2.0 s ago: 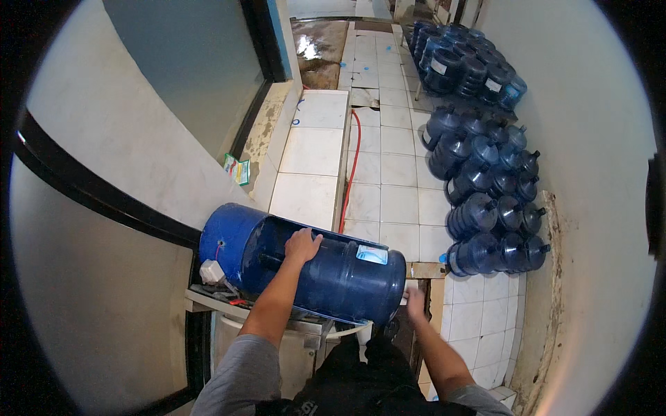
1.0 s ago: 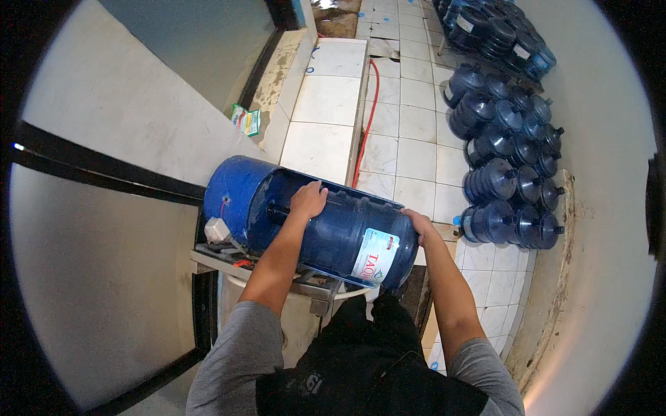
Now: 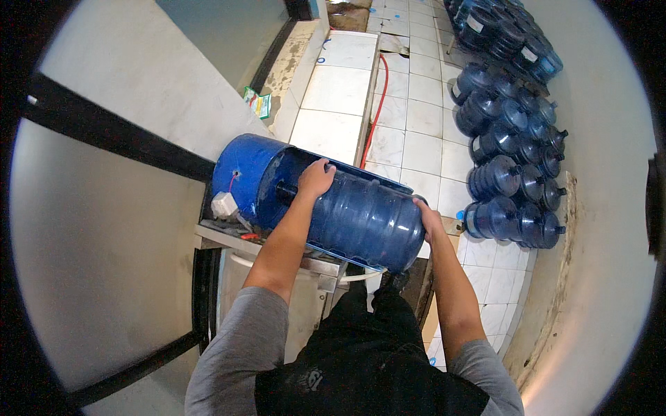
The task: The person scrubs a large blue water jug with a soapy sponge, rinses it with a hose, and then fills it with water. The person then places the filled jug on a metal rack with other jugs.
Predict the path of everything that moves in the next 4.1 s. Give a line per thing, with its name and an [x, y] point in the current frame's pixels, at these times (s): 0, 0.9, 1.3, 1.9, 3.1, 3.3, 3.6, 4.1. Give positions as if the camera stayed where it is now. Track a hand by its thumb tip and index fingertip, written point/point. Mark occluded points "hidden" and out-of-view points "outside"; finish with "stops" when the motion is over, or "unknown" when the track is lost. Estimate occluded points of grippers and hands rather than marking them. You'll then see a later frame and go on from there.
large blue water jug: [360, 220] [357, 213] [363, 214] [361, 211] [360, 215] [359, 214] [356, 215] [404, 232]
left hand: [331, 168]/[324, 163] [283, 186]/[278, 176] [227, 204]/[224, 195] [222, 205]/[222, 194] [222, 205]/[220, 195] [231, 197]/[229, 180] [322, 168]/[304, 168] [384, 194]/[352, 193]
right hand: [413, 200]/[413, 208] [405, 222]/[423, 215] [387, 266]/[411, 250] [409, 199]/[414, 210] [407, 233]/[426, 218] [411, 256]/[422, 242] [422, 230]/[408, 245] [453, 242]/[434, 243]

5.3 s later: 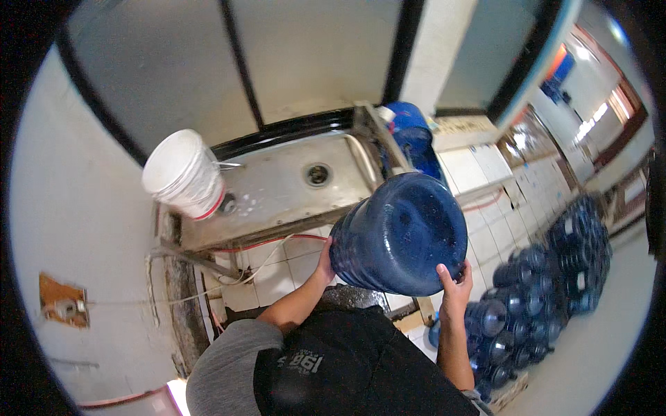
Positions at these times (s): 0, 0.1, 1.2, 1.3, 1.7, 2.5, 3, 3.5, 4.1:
large blue water jug: [400, 235] [372, 228] [280, 206] [290, 186] [352, 122] [312, 131] [313, 125] [311, 125] [313, 131]
left hand: [330, 235]/[345, 236] [305, 238]/[322, 235] [229, 254]/[241, 244] [233, 232]/[243, 227] [289, 156]/[301, 159] [272, 177]/[281, 186] [297, 110]/[282, 101] [296, 112]/[281, 103] [304, 109]/[296, 96]
right hand: [436, 268]/[458, 253] [406, 258]/[432, 239] [332, 185]/[333, 178] [361, 163]/[351, 164] [405, 113]/[404, 111] [340, 124]/[353, 109] [369, 114]/[372, 117] [397, 145]/[401, 149] [339, 103]/[336, 94]

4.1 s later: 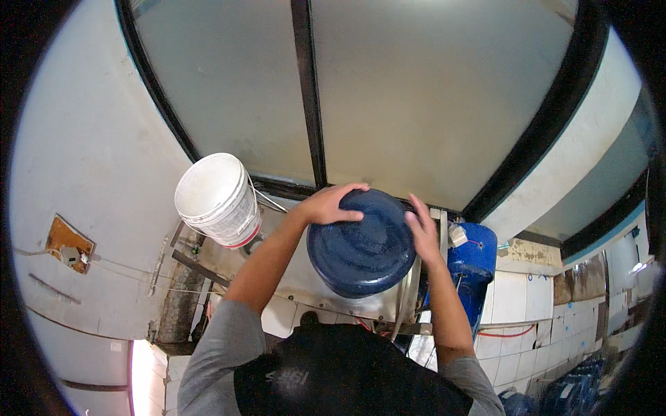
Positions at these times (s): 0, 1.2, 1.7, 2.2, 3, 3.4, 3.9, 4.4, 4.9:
large blue water jug: [362, 242] [356, 248] [372, 250] [377, 244] [362, 240] [356, 243] [358, 244] [356, 243] [360, 238]
white water hose: [404, 302] [404, 302] [404, 302] [405, 311] [454, 263] [431, 273] [402, 321] [423, 342] [404, 329]
left hand: [361, 216]/[362, 187] [391, 216]/[378, 199] [416, 234]/[407, 214] [391, 212]/[386, 187] [394, 227]/[386, 188] [382, 222]/[384, 193] [324, 247]/[312, 217] [330, 241]/[317, 216] [386, 285]/[398, 268]
right hand: [408, 219]/[412, 201] [428, 267]/[437, 258] [456, 220]/[457, 222] [406, 248]/[411, 249] [462, 288]/[459, 272] [437, 291]/[437, 269] [404, 349]/[409, 327] [419, 369]/[426, 351] [457, 262]/[465, 255]

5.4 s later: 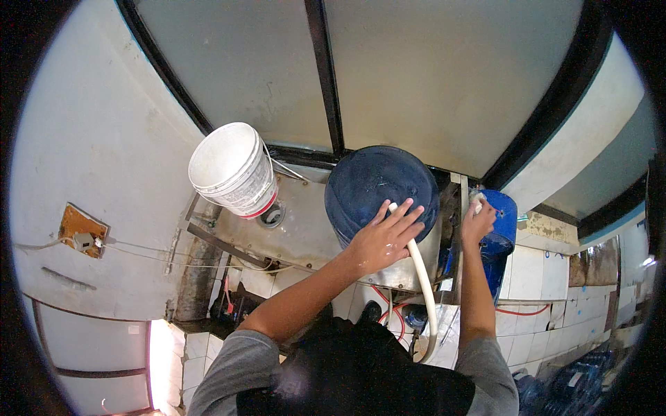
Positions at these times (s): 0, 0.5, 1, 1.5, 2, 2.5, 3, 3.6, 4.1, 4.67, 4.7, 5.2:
large blue water jug: [380, 199] [371, 196] [376, 196] [378, 197] [382, 199] [383, 201] [387, 203] [393, 206] [391, 206] stops
white water hose: [425, 281] [382, 290] [358, 286] [375, 275] [392, 252] [399, 256] [396, 260] [401, 256] [406, 254] [391, 260] [392, 263] [392, 267]
left hand: [409, 254]/[421, 226] [378, 234]/[373, 198] [381, 244]/[375, 206] [375, 236]/[377, 206] [336, 200]/[338, 182] [338, 212]/[339, 181] [338, 182]/[359, 184] [350, 185]/[366, 188] [347, 203]/[364, 206] [335, 196]/[350, 188] [339, 186]/[356, 185] [337, 208]/[344, 195]
right hand: [475, 201]/[480, 200] [376, 186]/[383, 160] [368, 163]/[377, 142] [371, 237]/[382, 214] [374, 215]/[372, 193] [383, 225]/[373, 201] [375, 227]/[364, 201] [386, 223]/[376, 195] [382, 225]/[367, 205] [384, 217]/[372, 193] [384, 219]/[370, 196] [378, 215]/[368, 191]

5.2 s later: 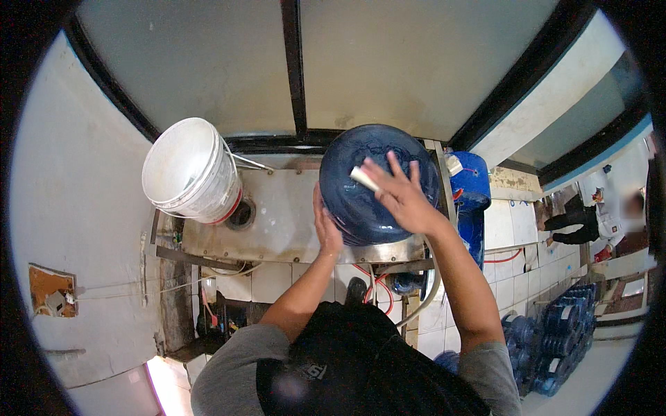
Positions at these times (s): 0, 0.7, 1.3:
left hand: [324, 194]/[325, 178] [317, 186]/[330, 175] [316, 201]/[323, 195]

